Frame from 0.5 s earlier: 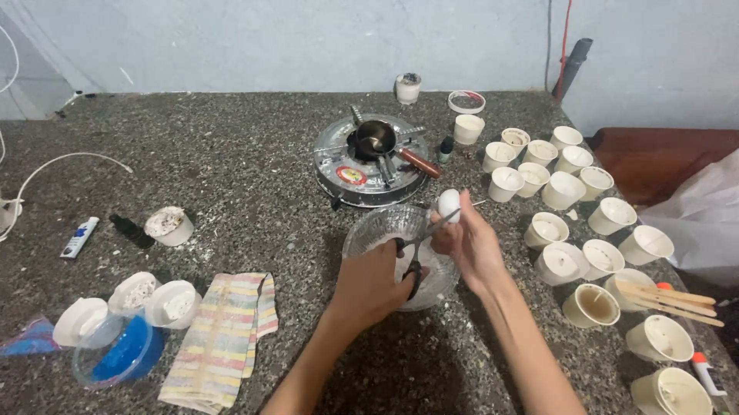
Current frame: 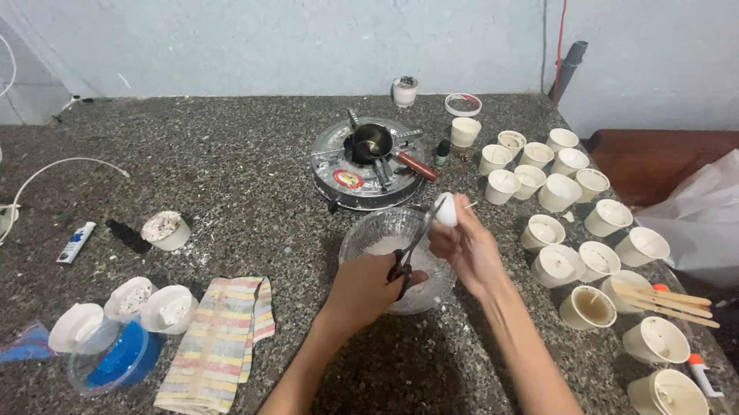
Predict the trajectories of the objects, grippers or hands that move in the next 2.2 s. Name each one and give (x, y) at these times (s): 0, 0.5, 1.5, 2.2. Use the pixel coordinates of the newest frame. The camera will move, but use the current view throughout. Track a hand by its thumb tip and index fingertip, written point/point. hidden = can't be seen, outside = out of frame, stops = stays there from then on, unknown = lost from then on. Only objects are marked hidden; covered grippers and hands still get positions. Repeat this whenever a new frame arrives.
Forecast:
small white candle: (447, 210) (437, 217) (432, 210) (447, 203)
right hand: (462, 196)/(452, 206) (449, 199)/(439, 207) (429, 226)/(423, 189) (446, 200)/(440, 198)

